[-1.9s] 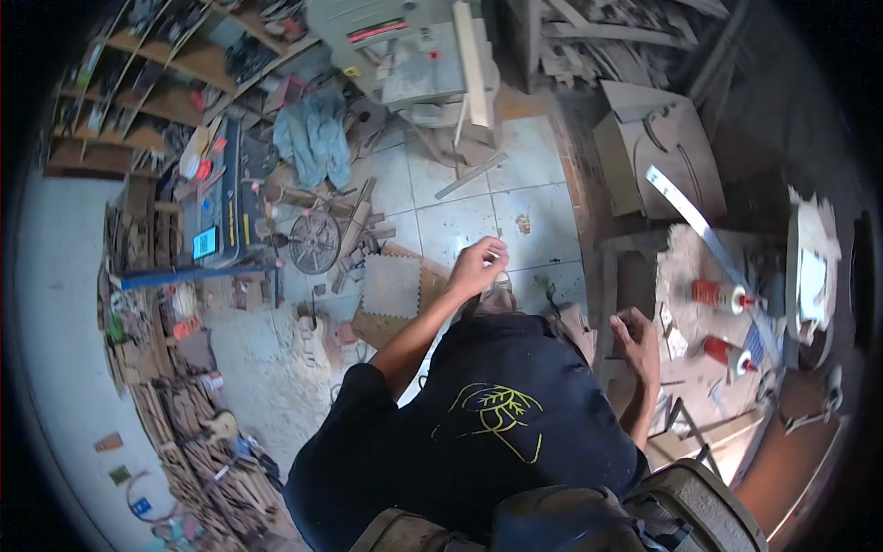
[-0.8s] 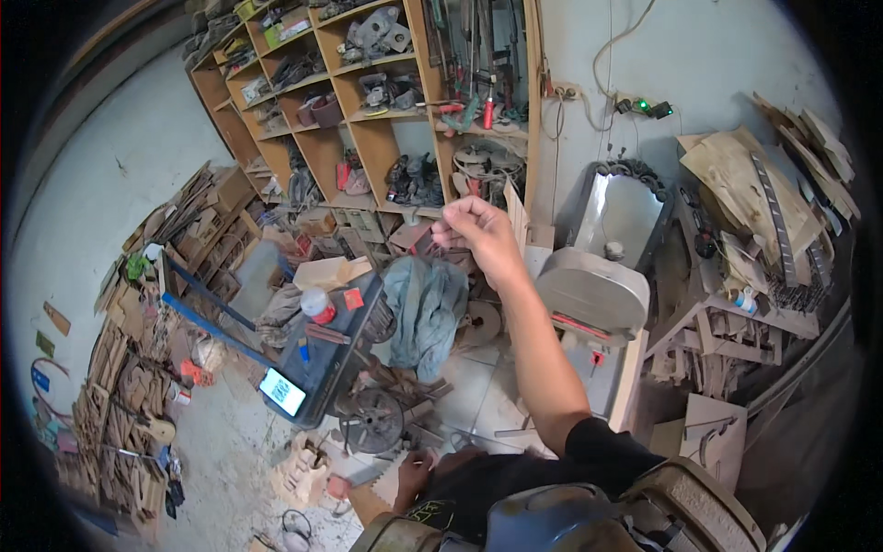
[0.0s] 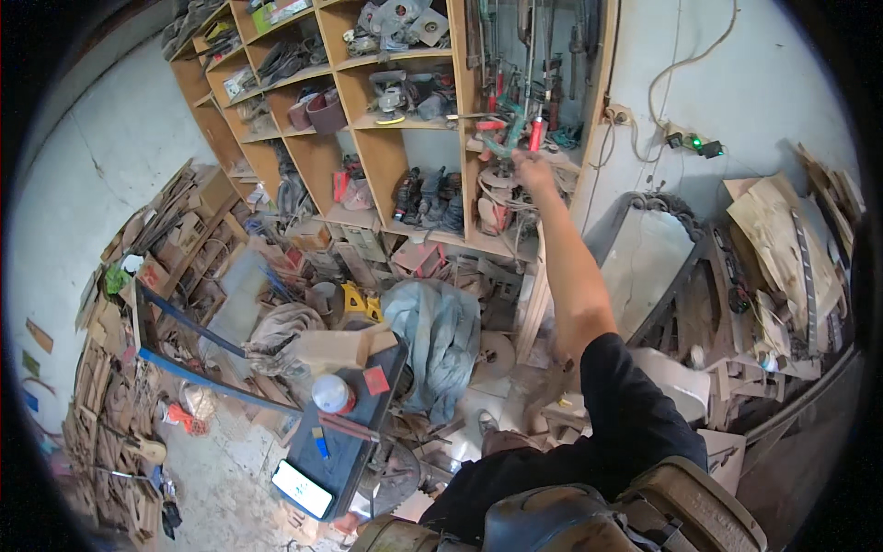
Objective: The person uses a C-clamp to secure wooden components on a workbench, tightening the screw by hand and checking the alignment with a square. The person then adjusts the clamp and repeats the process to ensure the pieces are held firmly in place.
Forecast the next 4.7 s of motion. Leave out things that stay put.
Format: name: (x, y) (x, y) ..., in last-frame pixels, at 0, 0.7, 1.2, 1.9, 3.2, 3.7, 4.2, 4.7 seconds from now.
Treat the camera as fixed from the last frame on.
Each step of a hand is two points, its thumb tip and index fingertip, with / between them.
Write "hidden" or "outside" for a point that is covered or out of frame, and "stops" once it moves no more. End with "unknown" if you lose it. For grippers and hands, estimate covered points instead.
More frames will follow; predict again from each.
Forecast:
teal C-clamp: (512, 131) (517, 121) (490, 151) (626, 508) hidden hidden hidden hidden
left hand: (349, 497)/(344, 501) (372, 457)/(365, 462) (359, 475)/(353, 474) (531, 480)/(537, 466) unknown
right hand: (512, 152)/(513, 158) (508, 123)/(512, 124) (480, 175)/(476, 173) (569, 535)/(575, 513) unknown

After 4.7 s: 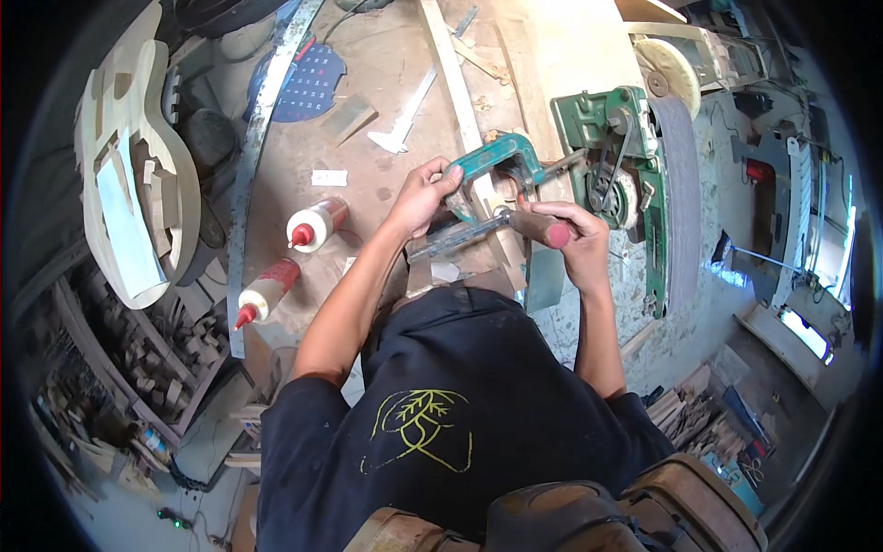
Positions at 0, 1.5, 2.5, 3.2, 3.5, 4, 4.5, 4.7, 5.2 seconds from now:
teal C-clamp: (494, 156) (492, 167) (479, 162) stops
left hand: (459, 169)/(462, 179) (453, 187)/(459, 197) (430, 179)/(435, 191) (420, 181)/(427, 192) (421, 181)/(428, 193) (425, 181)/(430, 194) (436, 179)/(437, 190) stops
right hand: (543, 224)/(536, 204) (556, 169)/(548, 164) (550, 170)/(541, 163) (539, 175)/(535, 167) (549, 176)/(543, 167) (548, 175)/(540, 163) (556, 175)/(547, 162) stops

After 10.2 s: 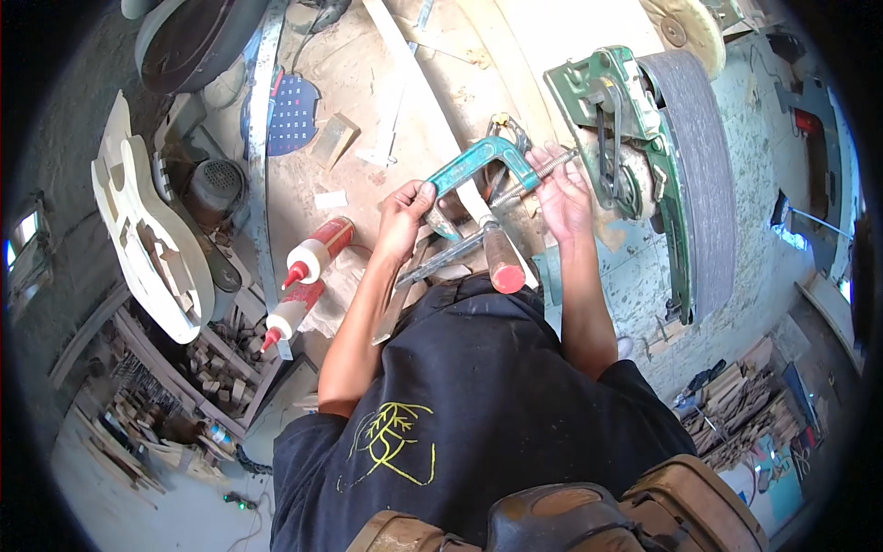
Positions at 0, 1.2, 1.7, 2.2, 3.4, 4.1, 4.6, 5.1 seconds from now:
left hand: (432, 187)/(438, 195) (438, 182)/(445, 194) (438, 184)/(445, 196) (438, 185)/(446, 194) (441, 181)/(449, 192) (445, 179)/(451, 193) stops

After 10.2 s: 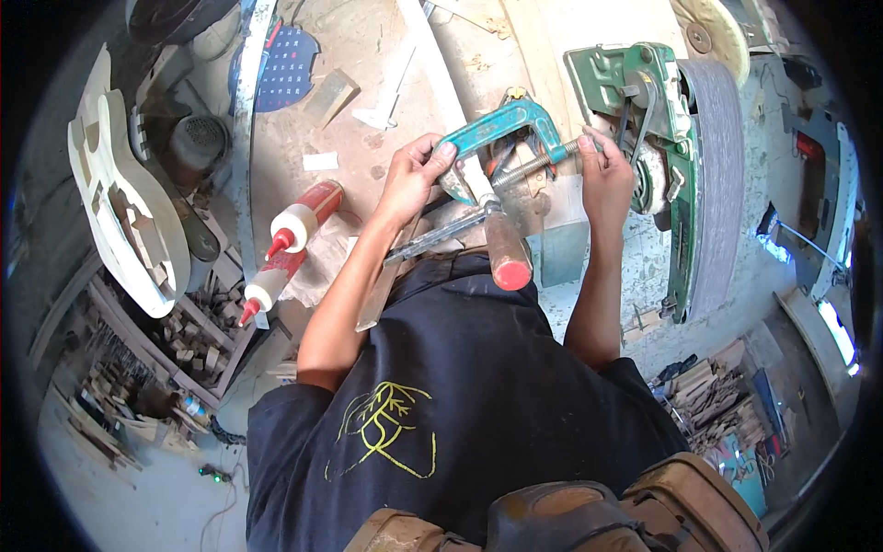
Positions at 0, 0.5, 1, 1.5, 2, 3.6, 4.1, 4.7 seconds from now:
left hand: (453, 147)/(459, 157) (449, 147)/(450, 161) (459, 147)/(462, 156) (464, 149)/(463, 155) (467, 178)/(453, 156) (457, 180)/(446, 157) stops
right hand: (584, 142)/(589, 141) (587, 149)/(594, 139) (602, 174)/(600, 137) (606, 145)/(589, 118) (580, 141)/(583, 118) (580, 137)/(573, 129) (576, 131)/(558, 130) (585, 139)/(574, 128)

